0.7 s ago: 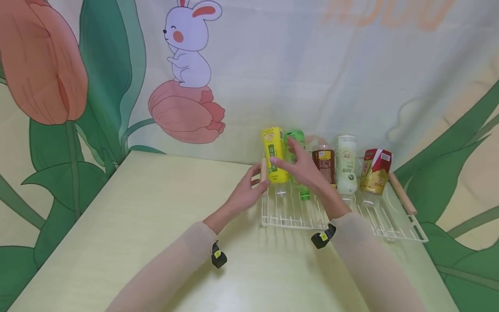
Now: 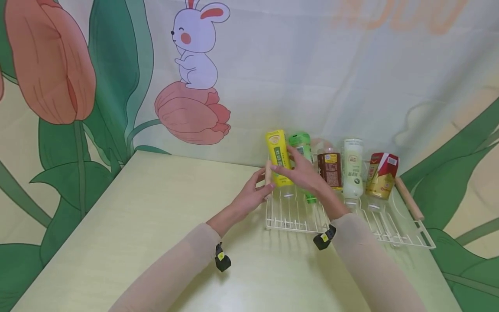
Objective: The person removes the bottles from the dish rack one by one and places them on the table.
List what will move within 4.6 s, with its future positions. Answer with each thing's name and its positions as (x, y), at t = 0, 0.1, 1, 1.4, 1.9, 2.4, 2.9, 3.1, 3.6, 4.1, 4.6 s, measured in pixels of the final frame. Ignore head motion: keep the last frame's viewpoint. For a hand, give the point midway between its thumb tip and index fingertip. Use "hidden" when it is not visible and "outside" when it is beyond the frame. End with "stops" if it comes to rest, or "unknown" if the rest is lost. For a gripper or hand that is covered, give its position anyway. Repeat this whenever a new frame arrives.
yellow-label bottle: (280, 161) (280, 161) (280, 162) (280, 163) (280, 160) (272, 174) (267, 182) (265, 180) (266, 180) (252, 168) (195, 130)
left hand: (269, 173) (269, 173) (269, 173) (269, 173) (260, 163) (260, 168) (257, 180) (255, 178) (260, 178) (244, 168) (195, 138)
right hand: (277, 154) (278, 156) (276, 160) (280, 163) (282, 163) (269, 174) (264, 180) (265, 179) (268, 181) (270, 170) (301, 146)

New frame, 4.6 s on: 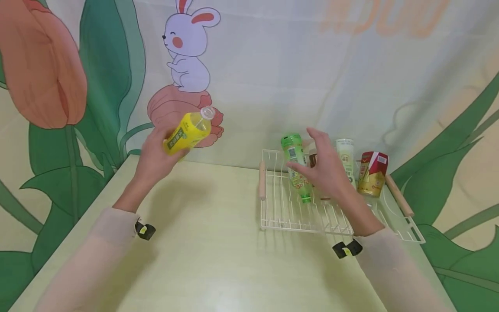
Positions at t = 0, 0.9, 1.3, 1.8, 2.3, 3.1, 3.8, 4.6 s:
yellow-label bottle: (188, 133) (145, 157) stops
green plastic bottle: (296, 165) (296, 165) (288, 161) (281, 163) (280, 164) (282, 166) (283, 160) (264, 174)
left hand: (188, 141) (152, 158) (152, 160) (152, 160) (152, 161) (153, 164) (187, 158) (254, 171)
right hand: (293, 147) (293, 155) (292, 158) (288, 162) (288, 169) (288, 169) (289, 163) (268, 174)

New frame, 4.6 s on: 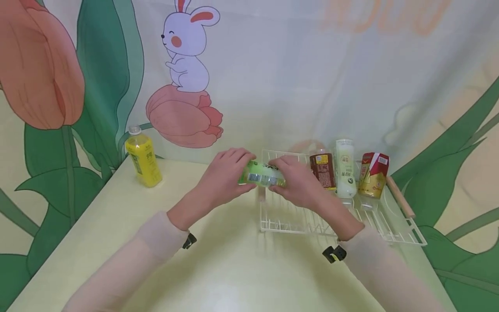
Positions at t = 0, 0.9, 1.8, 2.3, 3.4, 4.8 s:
green plastic bottle: (264, 176) (263, 180) (263, 178) (261, 175) (201, 139) (171, 159)
left hand: (254, 172) (258, 179) (259, 177) (253, 175) (199, 147) (178, 162)
right hand: (267, 175) (263, 179) (265, 178) (264, 174) (310, 155) (313, 166)

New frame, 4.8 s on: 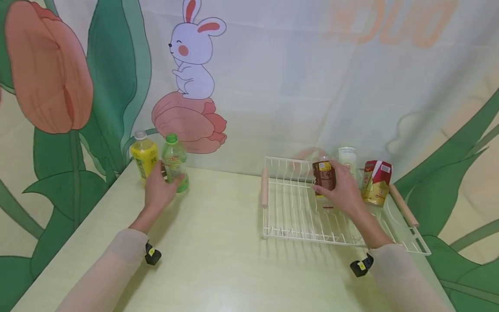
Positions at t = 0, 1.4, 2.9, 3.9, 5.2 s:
brown-label bottle: (324, 178) (322, 179) (318, 180) (314, 183) (291, 179)
left hand: (182, 167) (175, 168) (176, 169) (175, 176) (246, 180)
right hand: (316, 172) (320, 175) (315, 180) (311, 184) (294, 182)

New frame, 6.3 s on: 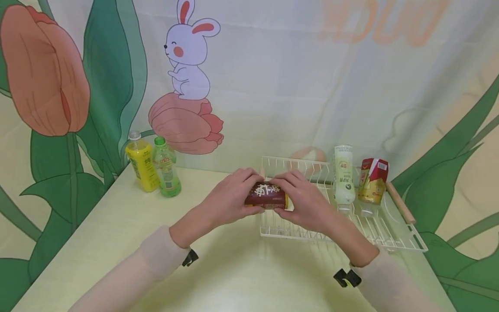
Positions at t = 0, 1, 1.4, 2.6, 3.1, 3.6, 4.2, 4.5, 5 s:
brown-label bottle: (266, 195) (262, 193) (252, 185) (202, 169) (198, 174) (192, 175) (190, 180) stops
left hand: (263, 193) (260, 192) (250, 187) (204, 170) (201, 174) (196, 175) (194, 179) stops
right hand: (270, 193) (265, 192) (278, 184) (340, 164) (341, 169) (336, 176) stops

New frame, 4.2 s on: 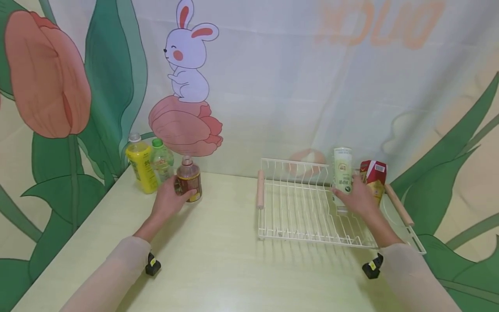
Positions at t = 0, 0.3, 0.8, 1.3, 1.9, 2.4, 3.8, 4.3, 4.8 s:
pale white-green label bottle: (343, 179) (343, 178) (344, 178) (341, 179) (337, 174) (321, 165) (268, 192) stops
left hand: (193, 181) (193, 181) (192, 181) (192, 181) (193, 181) (191, 190) (260, 188) (261, 192) (260, 193)
right hand: (336, 180) (336, 181) (337, 181) (336, 181) (330, 177) (320, 171) (274, 192) (269, 193) (268, 194)

